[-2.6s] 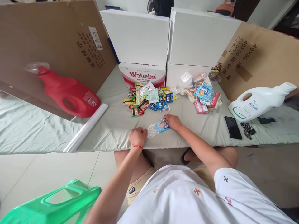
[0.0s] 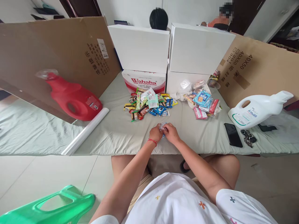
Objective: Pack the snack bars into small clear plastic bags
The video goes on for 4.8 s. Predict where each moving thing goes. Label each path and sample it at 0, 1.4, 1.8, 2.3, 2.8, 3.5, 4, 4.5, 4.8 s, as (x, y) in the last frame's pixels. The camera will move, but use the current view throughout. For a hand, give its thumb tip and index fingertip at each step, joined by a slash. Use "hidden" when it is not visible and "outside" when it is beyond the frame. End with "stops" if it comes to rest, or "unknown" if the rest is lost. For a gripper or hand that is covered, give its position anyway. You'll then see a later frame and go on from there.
blue biscuit packet: (163, 128) (162, 131) (162, 131) (164, 144) (164, 150) (174, 159) (215, 110) (213, 102) (213, 102)
clear plastic wrap: (163, 128) (162, 130) (162, 131) (164, 144) (165, 150) (174, 159) (215, 110) (212, 102) (212, 102)
left hand: (162, 130)/(161, 124) (154, 135)/(159, 130) (156, 141)/(160, 132) (160, 142)/(160, 141) (164, 147)/(164, 144) (165, 151)/(163, 148) (139, 141)/(141, 139) (134, 144)/(139, 143) (139, 142)/(142, 145)
right hand: (164, 128)/(162, 129) (165, 138)/(159, 132) (167, 131)/(162, 130) (168, 138)/(168, 139) (168, 144)/(167, 146) (176, 150)/(178, 156) (220, 102)/(220, 107) unknown

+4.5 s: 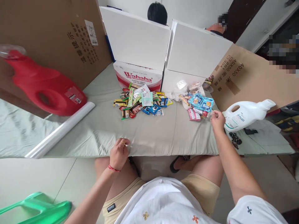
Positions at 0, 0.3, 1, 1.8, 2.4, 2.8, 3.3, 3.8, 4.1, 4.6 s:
clear plastic wrap: (182, 85) (182, 85) (174, 90) (163, 149) (172, 149) (177, 147) (183, 147) (184, 135) stops
left hand: (124, 145)/(129, 144) (129, 143)/(132, 145) (129, 143)/(133, 145) (162, 149)/(162, 155) (173, 157)/(171, 159) (177, 155)/(176, 159) (175, 149)/(176, 152) (142, 139)/(140, 141) stops

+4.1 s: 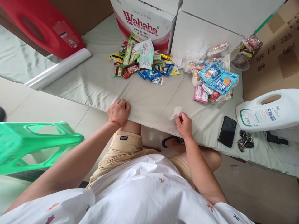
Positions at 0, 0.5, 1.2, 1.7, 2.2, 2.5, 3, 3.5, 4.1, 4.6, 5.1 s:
clear plastic wrap: (176, 113) (176, 112) (148, 106) (143, 106) (143, 108) (140, 103) (147, 105) (146, 109) (151, 109) (150, 101) (148, 104)
left hand: (128, 103)/(126, 105) (128, 104)/(126, 106) (142, 108)/(143, 109) (133, 97)/(131, 103) (133, 110)/(135, 114) (125, 102)/(130, 102) (130, 99)/(129, 100) (136, 96)/(143, 104) (134, 98)/(136, 102) (134, 98)/(135, 102) (126, 90)/(125, 94)
right hand: (177, 116)/(178, 120) (177, 116)/(179, 121) (146, 111)/(149, 116) (157, 108)/(159, 112) (149, 103)/(148, 108) (144, 106)/(143, 107) (156, 105)/(158, 108) (155, 109)/(154, 113) (163, 113)/(163, 115) (167, 111)/(168, 112) (174, 108)/(177, 110)

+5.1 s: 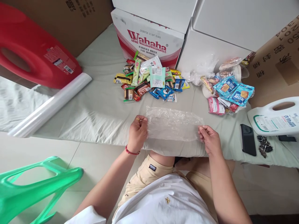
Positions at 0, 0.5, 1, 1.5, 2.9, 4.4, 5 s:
clear plastic wrap: (173, 128) (173, 132) (180, 132) (180, 130) (178, 130) (175, 128) (171, 126)
left hand: (148, 118)/(146, 122) (154, 119)/(151, 124) (166, 145)/(176, 142) (173, 132)/(164, 124) (167, 115)/(167, 119) (165, 118)/(168, 112) (159, 115)/(156, 104)
right hand: (200, 127)/(200, 128) (167, 139)/(162, 137) (185, 129)/(174, 131) (172, 135)/(172, 136) (199, 141)/(199, 132) (192, 117)/(192, 121) (187, 113)/(186, 107)

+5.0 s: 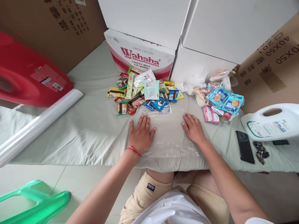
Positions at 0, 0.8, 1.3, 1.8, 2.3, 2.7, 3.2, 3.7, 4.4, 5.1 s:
clear plastic wrap: (171, 140) (171, 140) (171, 140) (171, 140) (171, 140) (171, 140) (171, 140) (166, 136) (163, 138) (168, 137)
white snack packet: (145, 77) (142, 79) (171, 78) (164, 127) (164, 125) (163, 125) (161, 125) (163, 127) (163, 127) (166, 128)
left hand: (155, 128)/(152, 116) (154, 128)/(152, 117) (154, 127)/(152, 117) (150, 123)/(150, 115) (150, 123)/(150, 116) (150, 122)/(148, 115) (149, 122)/(147, 114) (142, 116)/(137, 106) (140, 122)/(141, 116) (164, 122)/(171, 115)
right hand: (183, 124)/(182, 117) (142, 82)/(145, 77) (176, 83)/(177, 84) (169, 124)/(167, 119) (168, 130)/(167, 120) (168, 132)/(167, 124) (166, 132)/(163, 121) (170, 111)/(167, 107) (171, 120)/(169, 121) (172, 134)/(166, 134)

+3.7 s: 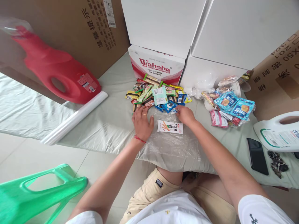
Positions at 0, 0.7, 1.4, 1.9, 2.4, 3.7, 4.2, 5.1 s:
left hand: (153, 116)/(149, 107) (150, 121)/(152, 116) (171, 120)/(178, 115) (171, 123)/(163, 107) (147, 129)/(149, 118) (158, 131)/(164, 111) (152, 130)/(151, 134) (153, 131)/(148, 129)
right hand: (178, 114)/(175, 109) (178, 121)/(176, 122) (179, 134)/(173, 134) (179, 135)/(172, 134) (178, 134)/(172, 125) (175, 135)/(161, 129) stops

